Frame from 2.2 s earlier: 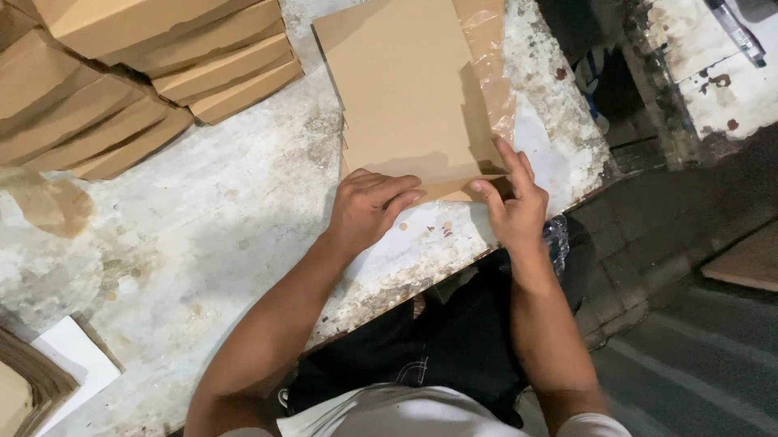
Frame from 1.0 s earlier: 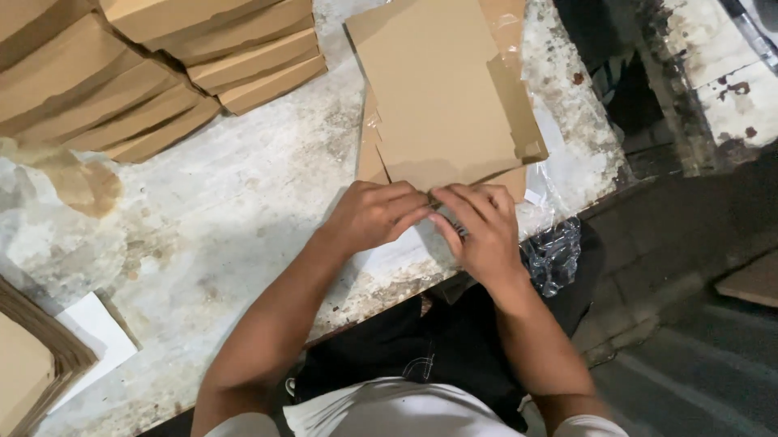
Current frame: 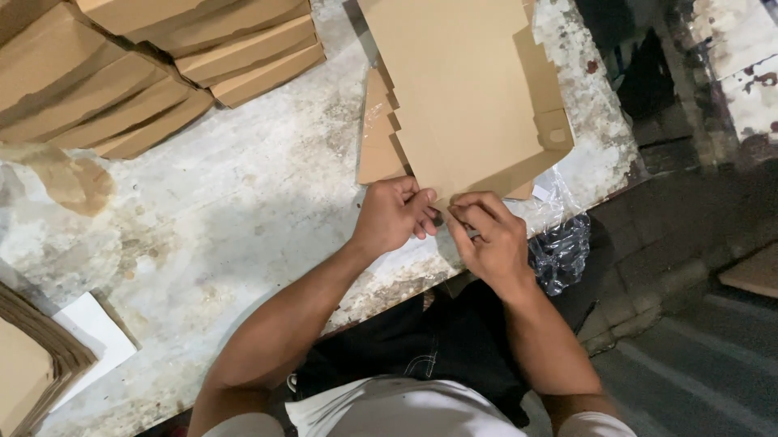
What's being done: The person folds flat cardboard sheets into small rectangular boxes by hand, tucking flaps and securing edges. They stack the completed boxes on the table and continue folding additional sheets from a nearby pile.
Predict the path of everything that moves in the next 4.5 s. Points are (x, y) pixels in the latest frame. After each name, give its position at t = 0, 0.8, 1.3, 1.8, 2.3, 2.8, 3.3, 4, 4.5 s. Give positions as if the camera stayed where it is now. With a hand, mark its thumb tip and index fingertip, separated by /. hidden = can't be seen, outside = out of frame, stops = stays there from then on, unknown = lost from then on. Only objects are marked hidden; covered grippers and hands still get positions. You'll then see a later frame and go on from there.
brown cardboard box blank: (468, 85) (486, 76) (495, 75) (486, 69) (544, 96) (564, 92) (537, 86) (526, 80) (551, 79)
left hand: (431, 193)/(432, 208) (443, 195)/(436, 214) (430, 185)/(432, 195) (435, 184)/(432, 192) (443, 193)/(439, 195) (447, 196)/(445, 200) (444, 198)/(437, 211) (452, 202)/(440, 186) (443, 196)/(438, 194)
right hand: (451, 210)/(450, 214) (493, 190)/(515, 179) (490, 188)/(540, 173) (467, 194)/(471, 196) (459, 197)/(460, 181) (454, 201)/(457, 187) (456, 195)/(453, 188) stops

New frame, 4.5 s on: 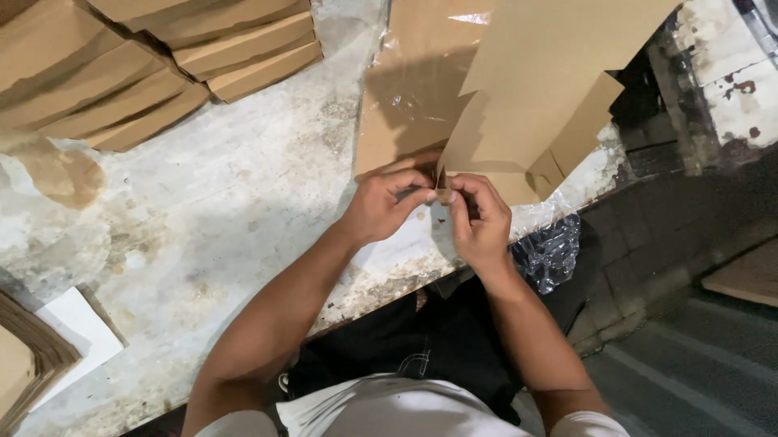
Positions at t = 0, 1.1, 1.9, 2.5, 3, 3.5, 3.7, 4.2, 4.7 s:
brown cardboard box blank: (545, 79) (550, 84) (529, 82) (498, 66) (496, 88) (501, 80) (506, 83) (478, 92) (492, 92)
left hand: (439, 191)/(433, 190) (437, 193)/(435, 196) (447, 211)/(436, 198) (396, 176)/(387, 178) (385, 157)/(398, 126) (405, 162)/(422, 135) (412, 152)/(411, 127) (429, 173)/(425, 145) (420, 174)/(410, 133)
right hand: (456, 190)/(451, 184) (442, 200)/(446, 185) (447, 197)/(442, 185) (483, 203)/(486, 198) (500, 179)/(534, 152) (479, 183)/(517, 153) (492, 181)/(527, 154) (522, 184)/(533, 153) (549, 183)/(536, 160)

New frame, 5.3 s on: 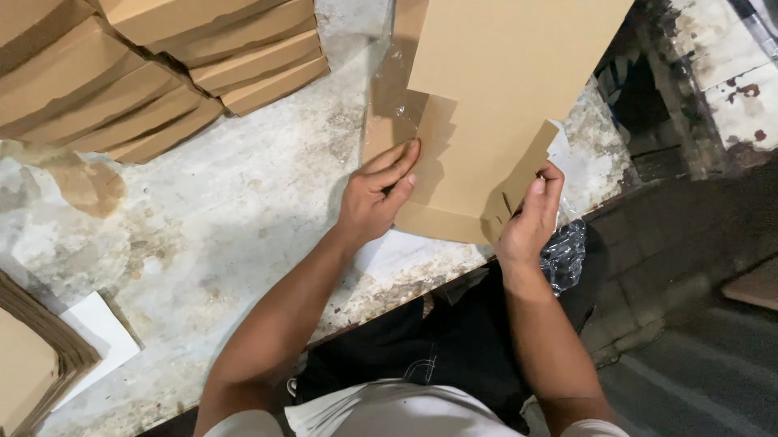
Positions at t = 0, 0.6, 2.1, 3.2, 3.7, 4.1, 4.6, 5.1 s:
brown cardboard box blank: (496, 100) (478, 100) (437, 105) (465, 105) (466, 126) (451, 143) (462, 175) (456, 170)
left hand: (415, 179)/(418, 148) (400, 134)/(393, 132) (521, 160)/(528, 163) (533, 141)/(515, 137) (521, 164)/(532, 146) (518, 175)/(527, 173) (499, 196)/(492, 209) (491, 196)/(456, 224)
right hand: (544, 185)/(534, 165) (513, 195)/(528, 165) (483, 211)/(505, 192) (502, 203)/(512, 166) (547, 178)/(527, 184) (524, 176)/(514, 181) (509, 177)/(508, 195) (508, 177)/(507, 180)

